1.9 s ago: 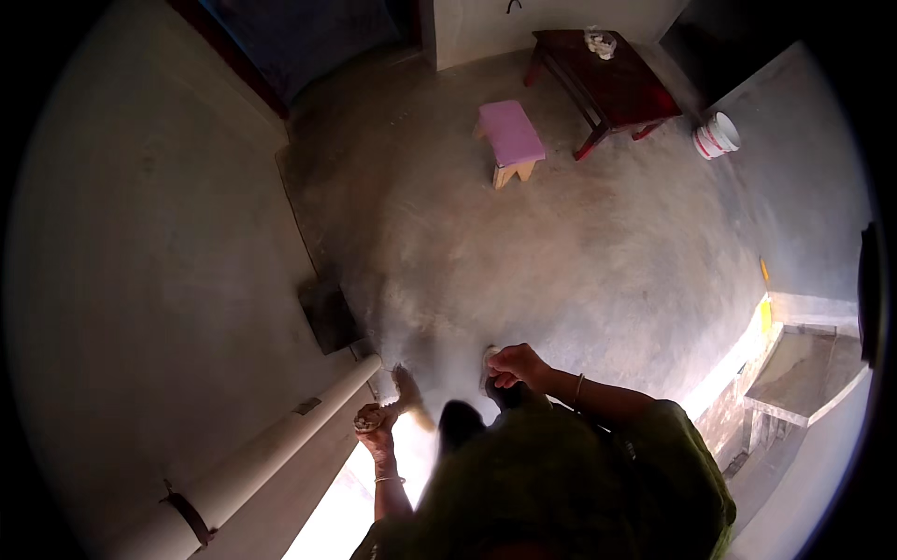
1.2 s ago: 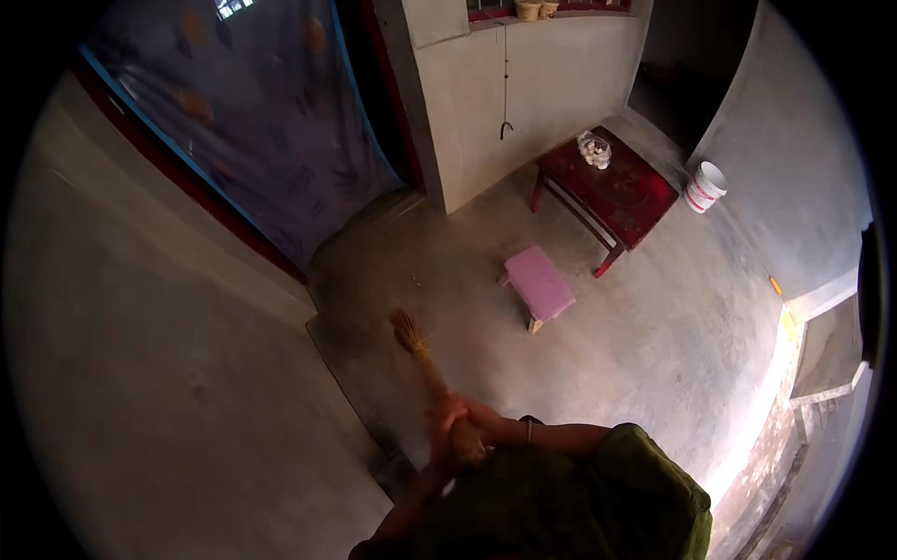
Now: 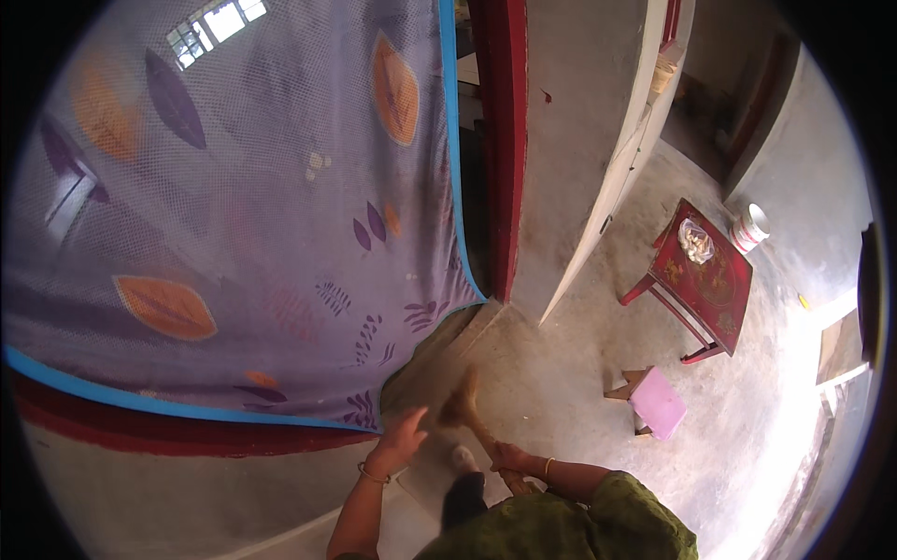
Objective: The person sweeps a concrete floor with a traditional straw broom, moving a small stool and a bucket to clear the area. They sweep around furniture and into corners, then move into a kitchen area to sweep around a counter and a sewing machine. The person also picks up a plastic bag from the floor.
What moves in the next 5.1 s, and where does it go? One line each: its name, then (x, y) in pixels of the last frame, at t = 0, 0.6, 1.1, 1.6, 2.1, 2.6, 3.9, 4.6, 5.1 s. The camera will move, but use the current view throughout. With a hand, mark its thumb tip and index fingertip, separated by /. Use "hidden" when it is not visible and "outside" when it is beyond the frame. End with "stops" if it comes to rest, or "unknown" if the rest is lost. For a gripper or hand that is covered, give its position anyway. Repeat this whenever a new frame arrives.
straw broom: (478, 428) (467, 424) (563, 411) (543, 376) (600, 331) (606, 325) (594, 405) (609, 449) (653, 498)
small wooden stool with pink seat: (650, 402) (650, 402) (650, 402) (650, 402) (650, 402) (650, 402) (655, 401) (671, 375) (622, 346)
purple leaf-patterned curtain: (252, 210) (270, 315) (243, 298) (310, 286) stops
left hand: (425, 433)/(424, 409) (279, 327)/(285, 311) (276, 357)/(274, 338) (519, 365)/(533, 350) (523, 368)/(533, 359) (598, 339)/(604, 328) (637, 390)/(633, 386) (657, 361)/(656, 357) (574, 329)/(569, 325)
right hand: (491, 470)/(492, 445) (484, 467)/(482, 451) (556, 460)/(568, 444) (537, 416)/(544, 405) (587, 376)/(600, 364) (599, 352)/(603, 350) (594, 455)/(598, 459) (613, 507)/(617, 509) (635, 543)/(635, 546)

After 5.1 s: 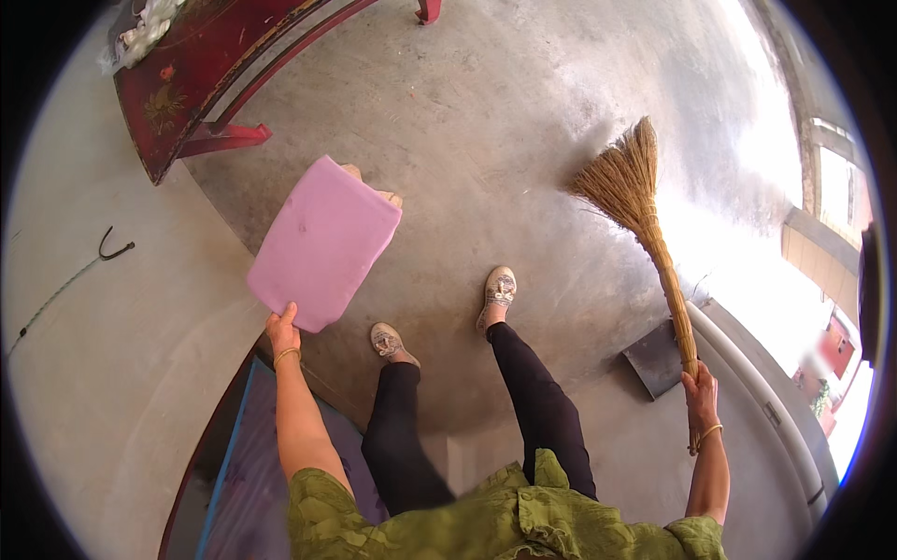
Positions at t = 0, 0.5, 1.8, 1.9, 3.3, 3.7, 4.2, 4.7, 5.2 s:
straw broom: (656, 249) (395, 147) (587, 162) (635, 151) (589, 435) (604, 287) (722, 165) (680, 340) (771, 135)
small wooden stool with pink seat: (327, 244) (316, 270) (327, 254) stops
left hand: (292, 304)/(287, 295) (293, 327)/(288, 320) (364, 434)/(352, 416) (363, 434)/(350, 415) (298, 320)/(302, 298) (276, 320)/(278, 297) (288, 264)/(294, 243) (378, 279)/(370, 251) (494, 263)/(479, 239)
right hand: (686, 373)/(692, 364) (481, 239)/(484, 213) (634, 263)/(641, 249) (651, 258)/(658, 248) (557, 501)/(551, 489) (553, 298)/(546, 301) (670, 241)/(691, 227) (655, 333)/(652, 334) (757, 192)/(748, 176)

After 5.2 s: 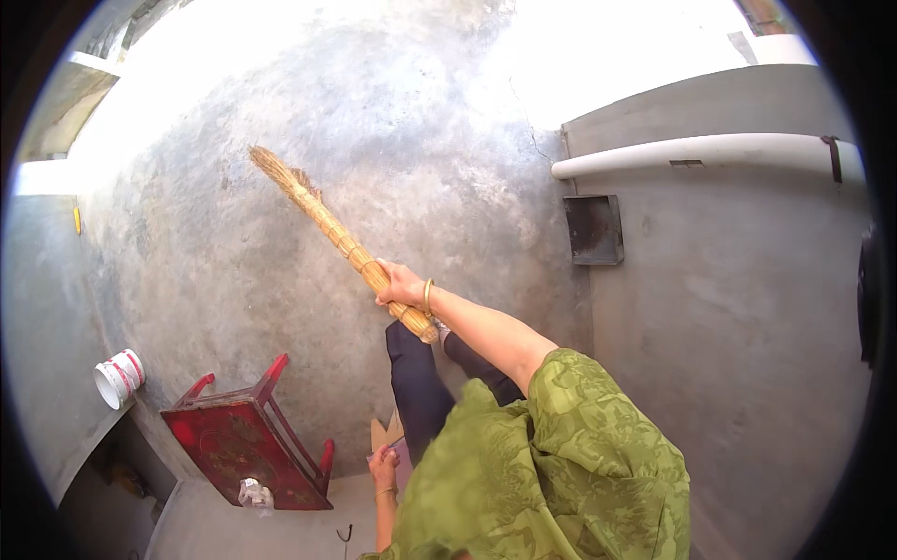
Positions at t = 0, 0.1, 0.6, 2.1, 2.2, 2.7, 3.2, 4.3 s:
straw broom: (332, 227) (380, 197) (413, 171) (229, 129) (225, 133) (210, 246) (194, 278) (228, 324)
left hand: (392, 452)/(387, 444) (386, 439)/(382, 431) (342, 414)/(338, 406) (437, 320)/(430, 319) (420, 325)/(415, 324) (427, 329)/(426, 327) (392, 300)/(395, 299) (252, 320)/(250, 322)
right hand: (375, 301)/(373, 264) (420, 283)/(424, 240) (384, 239)/(403, 218) (275, 134)/(273, 125) (279, 136)/(277, 123) (217, 248)/(222, 249) (217, 238)/(219, 239) (220, 249)/(220, 251)

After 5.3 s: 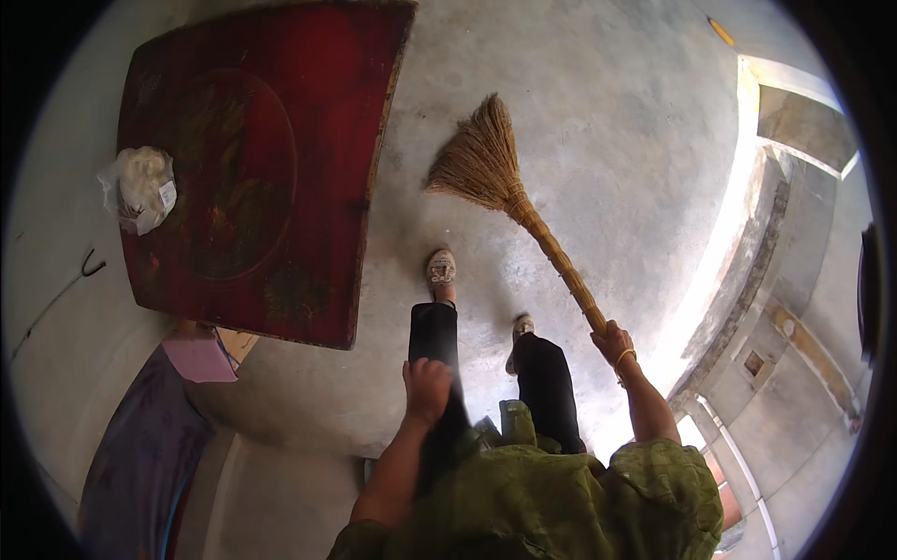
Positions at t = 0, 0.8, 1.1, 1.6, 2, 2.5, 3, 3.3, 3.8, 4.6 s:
straw broom: (530, 220) (588, 241) (663, 272) (487, 187) (652, 150) outside outside outside outside (163, 68)
left hand: (450, 380)/(447, 369) (474, 389)/(472, 379) (484, 384)/(484, 370) (479, 348)/(481, 329) (439, 240)/(438, 212) (392, 40)/(369, 8) (403, 53)/(376, 25) (408, 59)/(387, 33) (302, 11)/(298, 12) (268, 12)/(267, 11)
right hand: (589, 336)/(602, 331) (642, 328)/(651, 324) (662, 361)/(666, 365) (577, 259)/(585, 252) (683, 260)/(692, 270) (498, 20)/(514, 18) (581, 10)/(579, 3) outside unknown

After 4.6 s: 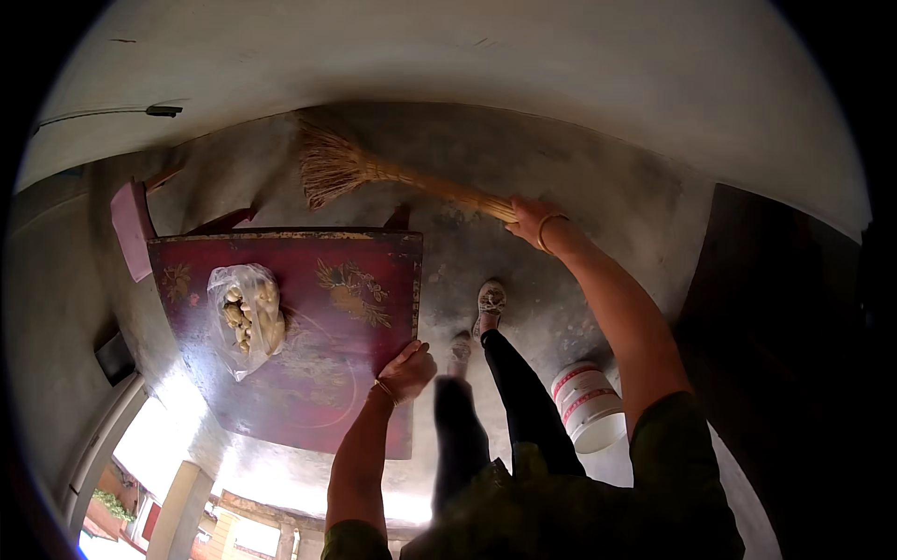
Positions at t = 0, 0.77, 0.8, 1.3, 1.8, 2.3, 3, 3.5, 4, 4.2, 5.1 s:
straw broom: (413, 179) (625, 258) (626, 248) (645, 318) (652, 315) (566, 386) (495, 453) (466, 460) (454, 488) (480, 479) (541, 470)
white bucket with red stripes: (589, 406) (589, 406) (589, 406) (589, 406) (589, 406) (589, 406) (589, 406) (589, 406) (599, 409) (605, 410) (615, 432)
left hand: (423, 370)/(426, 367) (400, 369)/(402, 366) (398, 369)/(399, 368) (431, 306)/(438, 295) (441, 235)/(447, 235) (550, 199)/(540, 192) (584, 330)/(581, 326) (576, 407)/(577, 397) (591, 391)/(589, 377) (595, 379)/(597, 369) (592, 378)/(596, 363)
right hand: (513, 232)/(522, 216) (607, 367)/(612, 371) (608, 351)/(612, 357) (607, 410)/(602, 419) (615, 344)/(602, 353) (515, 441)/(498, 450) (435, 496)/(430, 500) (391, 502)/(388, 507) (404, 523)/(398, 529) (427, 516)/(422, 522) (500, 502)/(492, 506)

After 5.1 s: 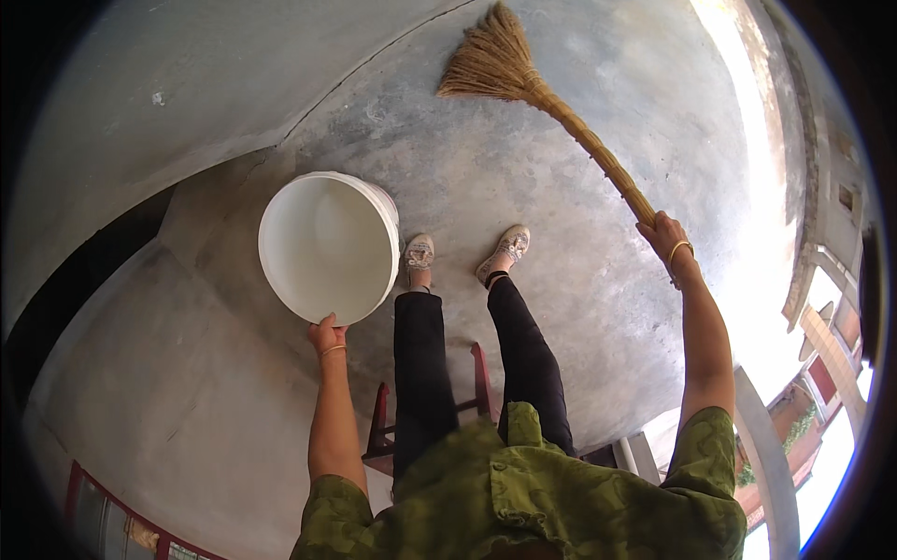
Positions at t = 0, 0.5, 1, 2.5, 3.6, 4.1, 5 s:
straw broom: (565, 118) (545, 223) (674, 217) (781, 212) (765, 262) (629, 396) (771, 284)
white bucket with red stripes: (329, 246) (382, 109) (503, 76) (503, 76) hidden hidden hidden
left hand: (332, 313)/(323, 302) (347, 185)/(341, 177) (439, 197)/(431, 195) (629, 119)/(624, 112) (716, 188)/(708, 178) (742, 202)/(733, 194) (769, 191)/(761, 182)
right hand: (638, 225)/(654, 227) (618, 342)/(633, 333) (690, 328)/(700, 330) (775, 210)/(767, 208) (751, 275)/(740, 273) (637, 376)/(628, 378) (775, 287)/(756, 286)

